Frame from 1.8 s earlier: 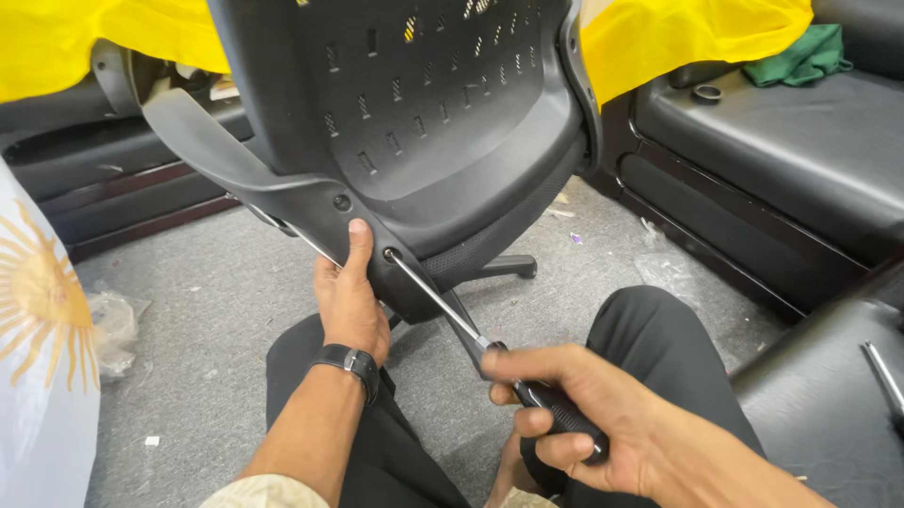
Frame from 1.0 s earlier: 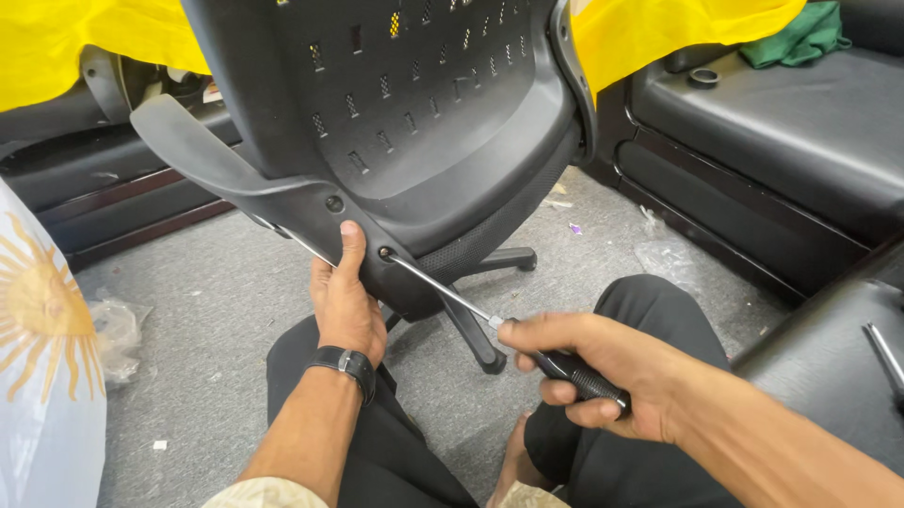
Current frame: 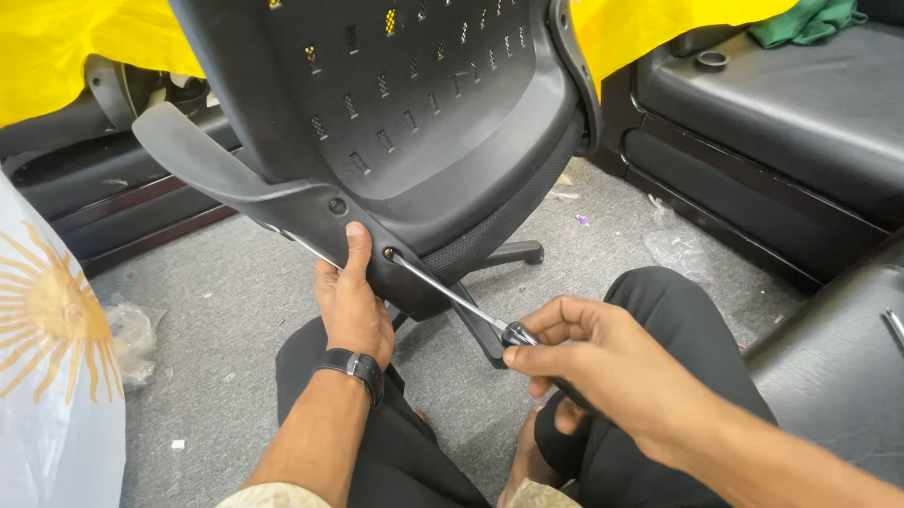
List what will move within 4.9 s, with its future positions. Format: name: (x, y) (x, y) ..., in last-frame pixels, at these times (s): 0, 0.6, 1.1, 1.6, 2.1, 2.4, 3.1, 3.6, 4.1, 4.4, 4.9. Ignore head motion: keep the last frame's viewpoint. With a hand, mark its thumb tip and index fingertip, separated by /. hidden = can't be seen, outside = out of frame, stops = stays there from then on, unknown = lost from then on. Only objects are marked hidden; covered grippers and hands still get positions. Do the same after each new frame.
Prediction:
black-handled screwdriver: (511, 334) (507, 336) (515, 319) (516, 322) (515, 327) (514, 332) (507, 337) (526, 312) (524, 321) (536, 308) (516, 332)
left hand: (356, 226)/(361, 226) (354, 229)/(360, 224) (355, 228)/(361, 223) (356, 230)/(361, 225) (357, 228)/(362, 222) (358, 228)/(361, 222) (357, 226)/(365, 227) (370, 233)/(382, 236) stops
right hand: (514, 355)/(517, 349) (525, 317)/(511, 358) (523, 342)/(534, 324) (524, 340)/(534, 349) (526, 312)/(530, 360) (522, 343)/(522, 358) (520, 328)/(520, 362) (525, 335)/(540, 313) (524, 350)/(533, 338) (532, 331)/(550, 310) (519, 345)/(527, 358)

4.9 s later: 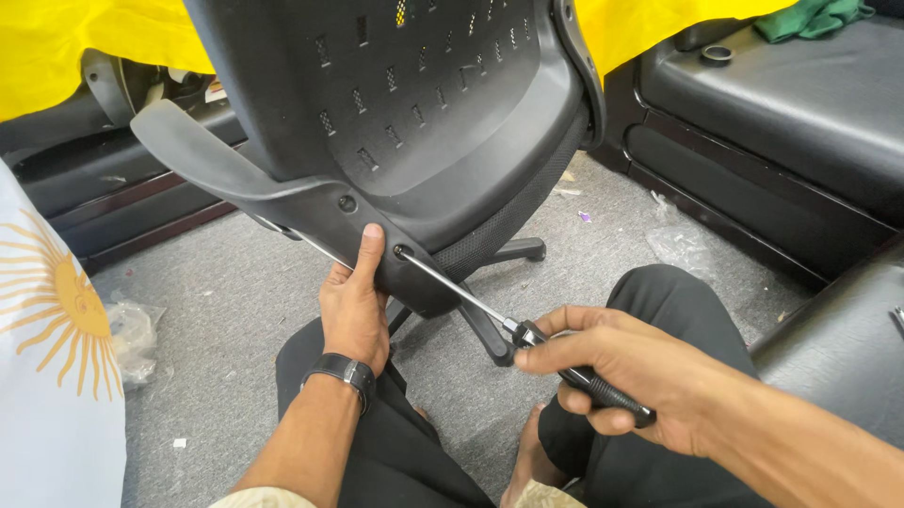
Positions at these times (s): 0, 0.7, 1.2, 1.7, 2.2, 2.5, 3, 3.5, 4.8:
black-handled screwdriver: (524, 333) (530, 330) (537, 312) (531, 336) (517, 341) (524, 339) (535, 322) (531, 328) (528, 328)
right hand: (528, 346)/(535, 359) (545, 310)/(549, 357) (538, 330)/(548, 309) (538, 362)/(543, 356) (532, 339)/(527, 368) (535, 344)/(537, 369) (536, 338)/(546, 321) (534, 356)/(544, 344) (539, 317)/(528, 360)

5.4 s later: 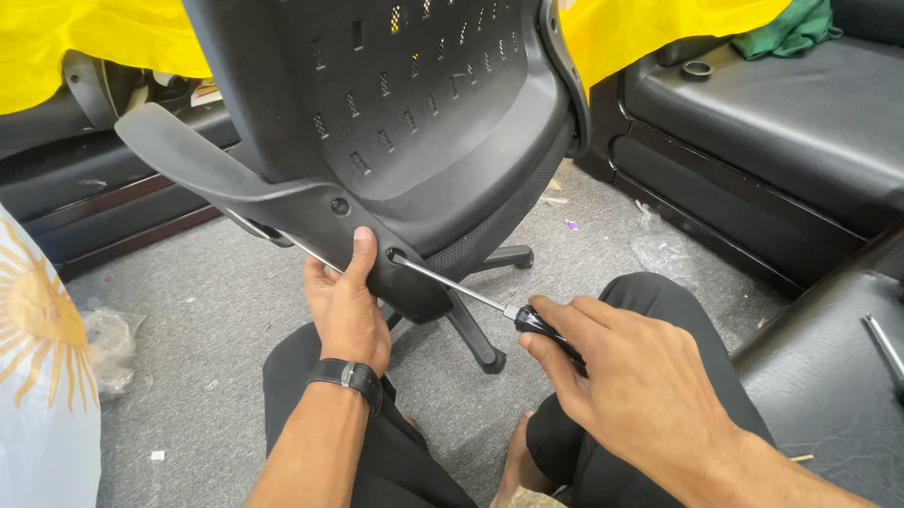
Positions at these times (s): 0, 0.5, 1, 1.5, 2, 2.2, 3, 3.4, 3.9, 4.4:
black-handled screwdriver: (523, 317) (503, 345) (515, 319) (506, 338) (495, 333) (508, 336) (502, 334) (521, 312) (508, 337) (503, 335)
left hand: (365, 233)/(338, 226) (354, 234)/(345, 234) (359, 235)/(344, 234) (359, 236)/(342, 235) (355, 236)/(345, 239) (361, 234)/(341, 244) stops
right hand: (531, 350)/(541, 311) (517, 335)/(522, 390) (518, 346)/(530, 314) (513, 355)/(520, 364) (504, 330)/(510, 355) (519, 318)/(520, 352) (503, 351)/(505, 365) (513, 333)/(529, 306) (506, 359)/(509, 351) (507, 313)/(505, 368)

